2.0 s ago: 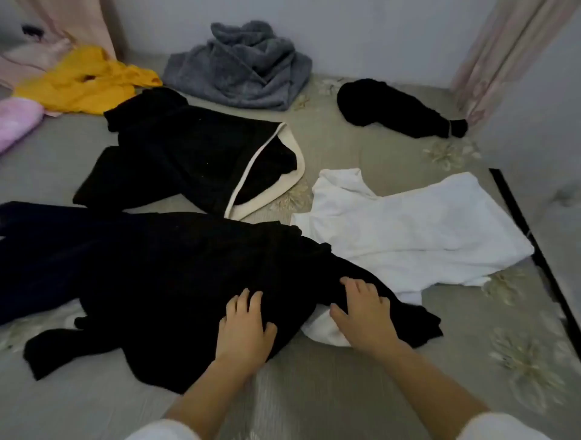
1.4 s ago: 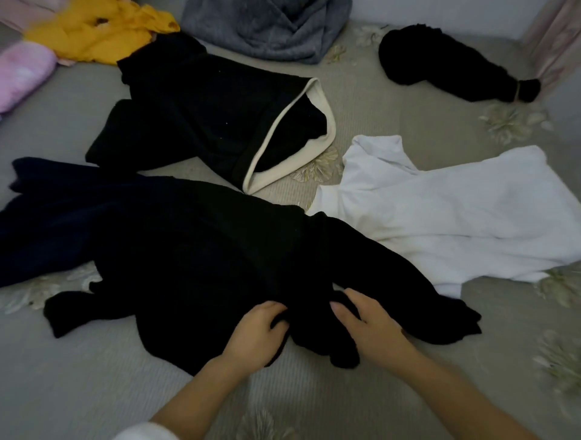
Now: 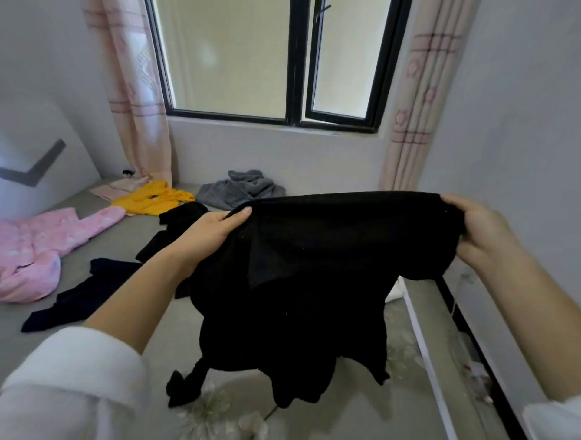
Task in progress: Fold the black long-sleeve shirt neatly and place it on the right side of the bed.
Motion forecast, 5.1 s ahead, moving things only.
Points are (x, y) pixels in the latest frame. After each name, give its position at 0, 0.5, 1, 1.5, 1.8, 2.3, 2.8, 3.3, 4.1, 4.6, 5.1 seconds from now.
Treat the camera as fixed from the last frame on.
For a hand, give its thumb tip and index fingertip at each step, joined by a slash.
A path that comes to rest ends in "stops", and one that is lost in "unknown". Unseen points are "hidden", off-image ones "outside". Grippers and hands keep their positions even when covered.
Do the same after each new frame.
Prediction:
black long-sleeve shirt: (309, 277) (328, 279) (330, 271) (318, 273) (319, 274) (271, 299) (336, 285) (361, 278) (344, 299) (315, 295) (333, 254)
left hand: (252, 206)/(261, 223) (317, 170)/(320, 189) (274, 193)/(277, 200) (343, 310)/(324, 303) (287, 214)/(296, 222) (291, 201)/(294, 206) (299, 292)/(296, 248) (377, 357)/(333, 263) (285, 198)/(275, 209) (267, 207)/(271, 215) (238, 180)/(248, 182)
right hand: (436, 196)/(430, 195) (400, 264)/(404, 240) (353, 218)/(347, 215) (342, 217)/(335, 209) (358, 210)/(350, 203) (288, 266)/(296, 266) (350, 184)/(343, 191) (413, 147)/(410, 155) (443, 227)/(438, 240) (438, 243)/(416, 239) (437, 222)/(421, 212)

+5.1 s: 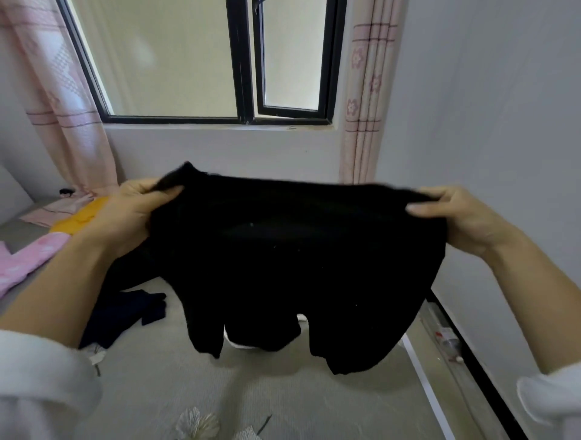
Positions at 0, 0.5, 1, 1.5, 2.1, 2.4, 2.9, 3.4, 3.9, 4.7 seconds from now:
black long-sleeve shirt: (304, 263) (306, 328) (281, 270) (252, 280) (262, 387) (268, 403) (269, 400) (258, 384) (258, 374) (260, 357)
left hand: (190, 198)/(200, 200) (197, 281)/(200, 273) (183, 205)/(193, 186) (144, 300)/(158, 282) outside outside (224, 423)/(218, 418) (217, 322)/(216, 318) (227, 319)/(226, 315) (204, 297)/(206, 300)
right hand: (403, 218)/(386, 209) (408, 284)/(422, 278) (394, 205)/(383, 204) (364, 272)/(349, 264) outside outside (306, 407)/(311, 399) (295, 313)/(297, 303) (286, 302)/(287, 301) (306, 292)/(304, 292)

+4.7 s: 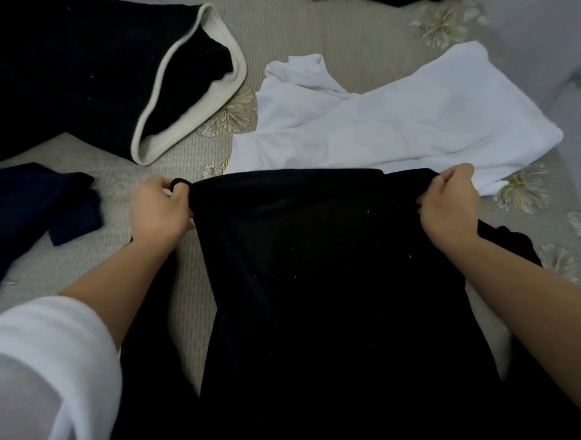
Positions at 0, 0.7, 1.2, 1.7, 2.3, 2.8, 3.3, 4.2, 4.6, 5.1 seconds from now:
black long-sleeve shirt: (340, 336) (340, 330) (339, 329) (324, 323) (348, 323) (333, 347) (371, 404) (418, 436) outside (380, 393)
left hand: (178, 187)/(184, 193) (216, 187)/(215, 191) (197, 186)/(196, 192) (165, 178)/(162, 170) (314, 214)/(303, 187) (388, 284)/(391, 245) outside/(556, 394) outside outside (359, 396)/(356, 390)
right hand: (444, 177)/(439, 177) (395, 180)/(393, 183) (337, 173)/(343, 178) (324, 180)/(325, 161) (456, 175)/(459, 192) (525, 274)/(549, 255) outside outside outside/(574, 399) outside/(475, 396)

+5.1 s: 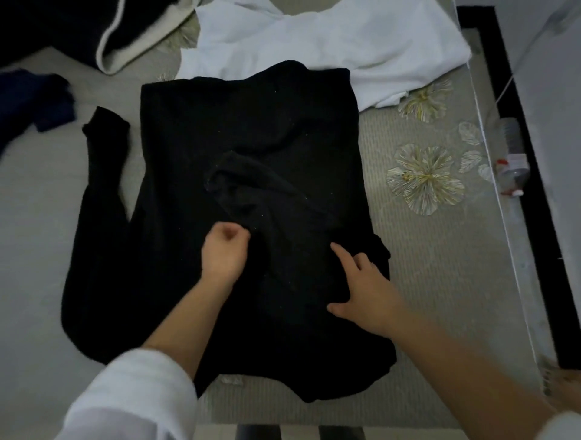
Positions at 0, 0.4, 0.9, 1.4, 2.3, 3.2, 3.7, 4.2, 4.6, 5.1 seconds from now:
black long-sleeve shirt: (259, 231) (256, 227) (248, 231) (236, 234) (201, 230) (195, 238) (222, 229) (240, 234) (237, 242) (244, 244)
left hand: (243, 232)/(245, 232) (222, 161)/(213, 150) (175, 186)/(164, 182) (68, 253)/(51, 246) (36, 236)/(37, 232) (142, 323)/(138, 278) (162, 342)/(167, 292) (180, 310)/(173, 265) (187, 362)/(184, 306) (171, 371)/(191, 337)
right hand: (324, 304)/(333, 241) (325, 294)/(336, 246) (302, 284)/(319, 239) (207, 287)/(206, 240) (190, 290)/(194, 253) (190, 135)/(178, 139) (280, 156)/(278, 142) (295, 216)/(318, 185) (296, 361)/(300, 304) (341, 352)/(327, 328)

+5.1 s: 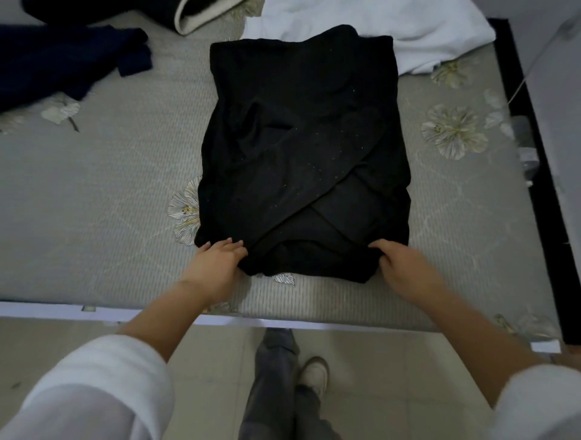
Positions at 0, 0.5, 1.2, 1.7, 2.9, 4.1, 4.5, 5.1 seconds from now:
black long-sleeve shirt: (306, 159) (311, 250) (299, 192) (298, 183) (300, 190) (246, 189) (206, 209) (207, 206)
left hand: (236, 262)/(250, 241) (256, 333)/(235, 343) (203, 160)/(209, 163) (218, 130)/(210, 114) (307, 220)/(299, 193) (207, 233)/(191, 229) (124, 212)/(100, 216) (174, 217)/(126, 208)
right hand: (382, 256)/(368, 241) (430, 353)/(439, 339) (386, 169)/(379, 151) (360, 133)/(380, 110) (388, 200)/(401, 195) (278, 192)/(297, 175) (243, 258)/(244, 272) (237, 149)/(250, 142)

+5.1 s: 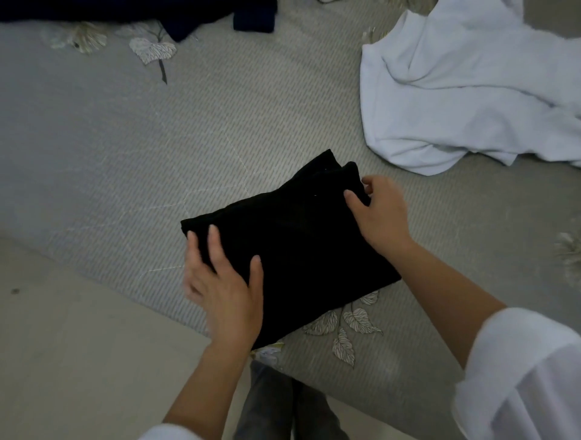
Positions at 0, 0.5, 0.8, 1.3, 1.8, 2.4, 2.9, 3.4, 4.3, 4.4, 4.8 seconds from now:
black long-sleeve shirt: (295, 249) (299, 240) (294, 241) (289, 250) (381, 295) outside outside outside outside outside outside
left hand: (257, 254)/(209, 228) (264, 260)/(229, 230) (284, 255)/(273, 218) (235, 250)/(178, 240) (327, 287)/(314, 270) outside outside outside outside outside outside
right hand: (349, 189)/(363, 182) (345, 139)/(347, 143) (322, 178)/(325, 155) (345, 207)/(370, 186) (447, 304)/(452, 289) outside outside outside outside outside outside

